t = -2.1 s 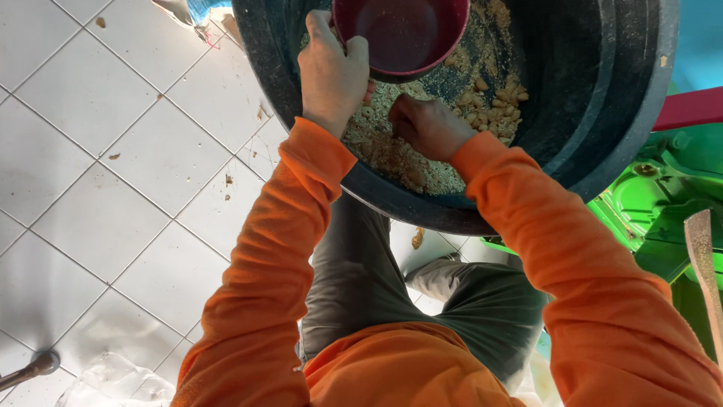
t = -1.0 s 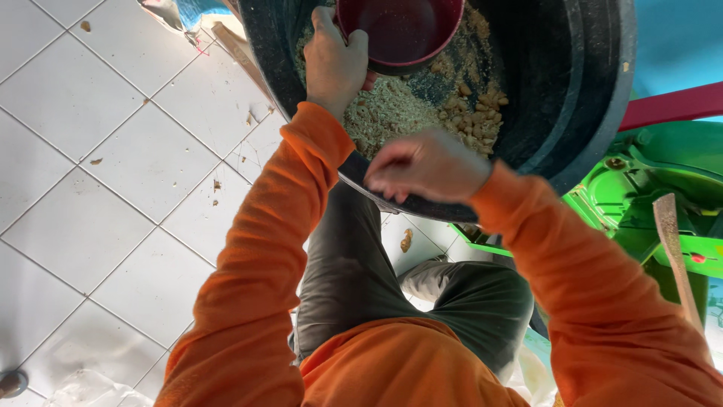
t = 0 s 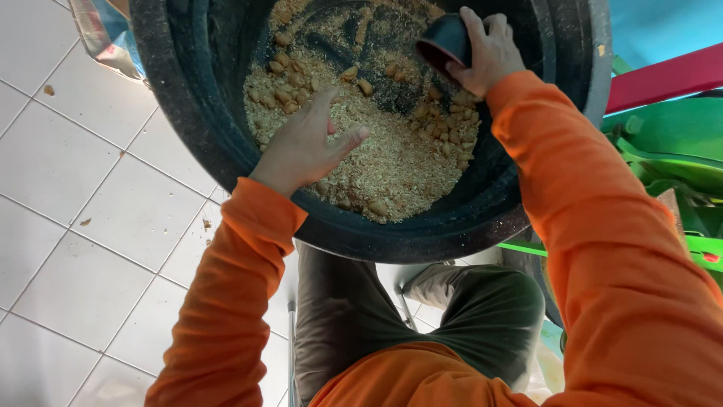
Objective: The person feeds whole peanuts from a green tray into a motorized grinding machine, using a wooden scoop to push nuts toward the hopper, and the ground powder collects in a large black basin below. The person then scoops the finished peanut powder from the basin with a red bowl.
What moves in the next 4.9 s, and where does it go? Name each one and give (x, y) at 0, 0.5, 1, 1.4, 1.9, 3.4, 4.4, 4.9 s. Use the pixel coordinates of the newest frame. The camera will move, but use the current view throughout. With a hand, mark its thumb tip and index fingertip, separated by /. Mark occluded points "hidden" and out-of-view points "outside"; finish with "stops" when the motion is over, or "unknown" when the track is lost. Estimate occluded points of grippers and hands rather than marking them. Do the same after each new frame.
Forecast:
red and black bowl: (445, 45) (436, 131) (429, 152) (427, 143) (452, 105) (668, 300) outside outside
left hand: (369, 131)/(335, 85) (362, 138)/(336, 103) (368, 137)/(343, 101) (367, 122)/(341, 90) (358, 104)/(340, 64) outside (700, 278)/(642, 262) (668, 277)/(646, 259)
right hand: (442, 62)/outside (438, 144)/(439, 95) (429, 151)/(413, 117) (427, 137)/(405, 105) (489, 88)/(462, 82) outside/(695, 247) (679, 377)/outside (687, 396)/outside

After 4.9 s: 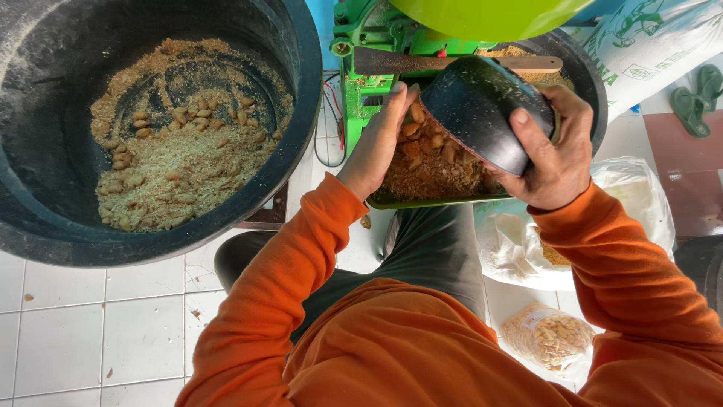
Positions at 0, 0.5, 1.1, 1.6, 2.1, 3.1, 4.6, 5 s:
red and black bowl: (488, 113) (497, 119) (415, 88) (184, 103) (163, 155) (245, 128) stops
wooden spatula: (456, 63) (456, 63) (456, 63) (456, 63) (452, 68) (581, 91) (604, 96) (634, 66)
left hand: (396, 89)/(419, 87) (428, 118)/(421, 69) (346, 113)/(338, 130) (164, 146)/(191, 157) (138, 180)/(137, 192) (418, 186)/(418, 155) (435, 160)/(430, 137) (432, 159)/(425, 139)
right hand: (482, 159)/(515, 111) (494, 164)/(547, 126) (507, 152)/(522, 120) (441, 138)/(426, 112) (527, 68)/(539, 65) (650, 124)/(685, 128) (578, 135)/(610, 151) (588, 127)/(624, 132)

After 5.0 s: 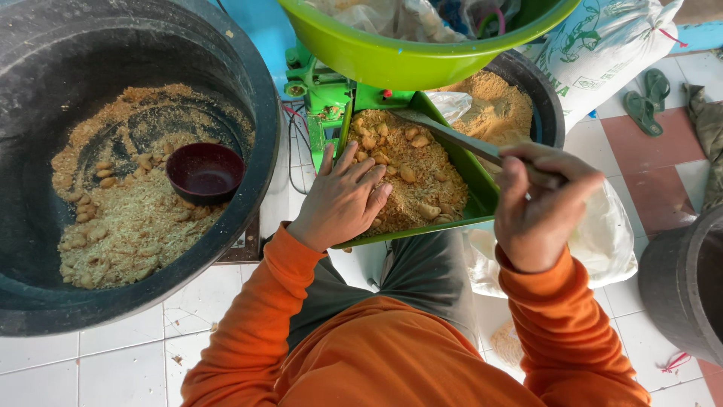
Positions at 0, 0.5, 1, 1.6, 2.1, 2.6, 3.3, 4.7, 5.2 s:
wooden spatula: (474, 146) (463, 143) (478, 159) (459, 164) (456, 166) (441, 159) (438, 168) (435, 161) (428, 163)
left hand: (386, 190)/(379, 170) (380, 147)/(370, 136) (378, 160)/(376, 146) (374, 157)/(365, 151) (376, 160)/(365, 155) (376, 163)/(366, 156) (373, 169)/(365, 162) (373, 172)/(363, 173) (371, 173)/(367, 167)
right hand: (513, 158)/(544, 160) (487, 161)/(516, 161) (501, 182)/(532, 183) (476, 200)/(505, 202) (482, 199)/(513, 207) (450, 197)/(476, 201) (458, 197)/(485, 200) (458, 201)/(481, 198) (440, 201)/(467, 198)

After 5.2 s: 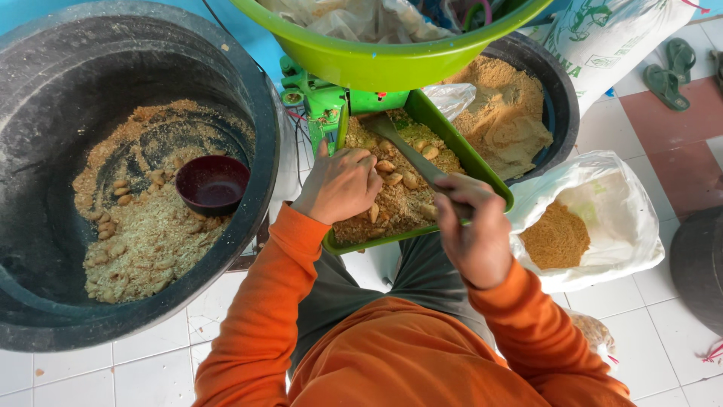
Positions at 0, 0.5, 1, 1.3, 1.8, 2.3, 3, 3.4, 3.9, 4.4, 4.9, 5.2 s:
wooden spatula: (420, 164) (447, 162) (431, 159) (454, 170) (405, 162) (429, 166) (420, 164) (438, 167) (404, 163) (501, 166) (451, 164) (442, 162)
left hand: (373, 174)/(368, 168) (372, 177)/(382, 152) (374, 181)/(386, 161) (375, 183)/(382, 162) (375, 183)/(374, 167) (374, 184)/(369, 175) (376, 179)/(366, 166) (380, 174)/(363, 171) (379, 174)/(365, 169) (383, 166)/(391, 145) (379, 169)/(383, 152) (378, 170)/(382, 151)
right hand: (440, 200)/(467, 195) (477, 195)/(500, 196) (449, 195)/(468, 193) (493, 198)/(520, 197) (420, 203)/(436, 198) (474, 190)/(497, 183) (450, 198)/(474, 196) (482, 188)/(507, 185) (418, 203)/(435, 199) (555, 173)/(598, 169) (488, 196)/(515, 197) (471, 200)/(492, 196)

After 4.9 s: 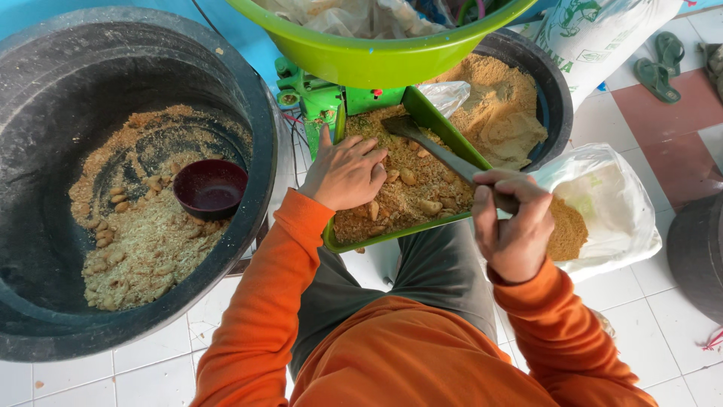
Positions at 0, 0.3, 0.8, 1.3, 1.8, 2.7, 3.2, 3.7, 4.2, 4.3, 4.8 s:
wooden spatula: (450, 159) (440, 158) (423, 151) (420, 151) (458, 165) (434, 153) (447, 149) (489, 173) (516, 169) (514, 169) (464, 160)
left hand: (378, 167)/(380, 151) (376, 169)/(380, 150) (375, 172)/(377, 159) (375, 182)/(379, 157) (375, 183)/(380, 156) (377, 184)/(380, 157) (378, 180)/(380, 159) (389, 168)/(386, 153) (392, 166)/(371, 175) (385, 166)/(367, 174) (374, 162)/(368, 144)
right hand: (487, 190)/(514, 189) (470, 194)/(491, 189) (438, 184)/(453, 178) (442, 186)/(457, 181) (506, 186)/(529, 182) (461, 189)/(474, 183) (489, 182)/(500, 175) (527, 206)/(546, 205) (583, 199)/(626, 197) (581, 192)/(620, 191) (499, 188)/(537, 186)

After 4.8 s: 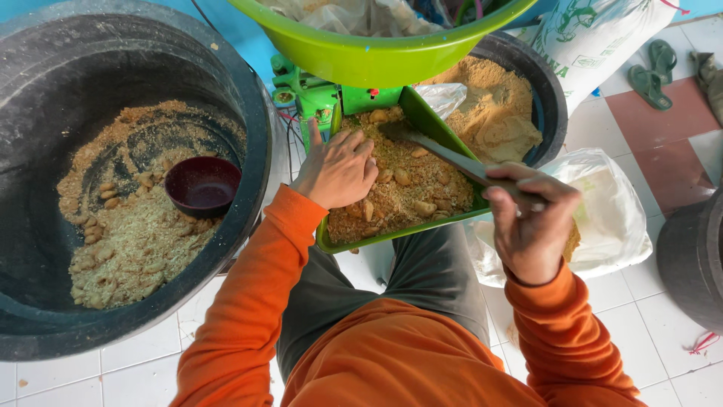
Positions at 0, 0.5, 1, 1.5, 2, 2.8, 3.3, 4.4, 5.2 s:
wooden spatula: (461, 162) (447, 160) (439, 162) (450, 175) (438, 174) (401, 169) (465, 177) (451, 163) (412, 168)
left hand: (370, 162)/(365, 144) (370, 162)/(361, 159) (371, 165)/(361, 159) (371, 165)/(362, 155) (370, 166)/(361, 157) (367, 171)/(358, 160) (367, 174)/(367, 157) (364, 176)/(365, 166) (365, 179)/(369, 165)
right hand: (496, 191)/(534, 189) (476, 194)/(511, 197) (458, 193)/(487, 193) (485, 200)/(517, 204) (471, 201)/(499, 197) (415, 206)/(432, 202) (519, 197)/(546, 195) (490, 176)/(513, 172) (433, 208)/(446, 204)

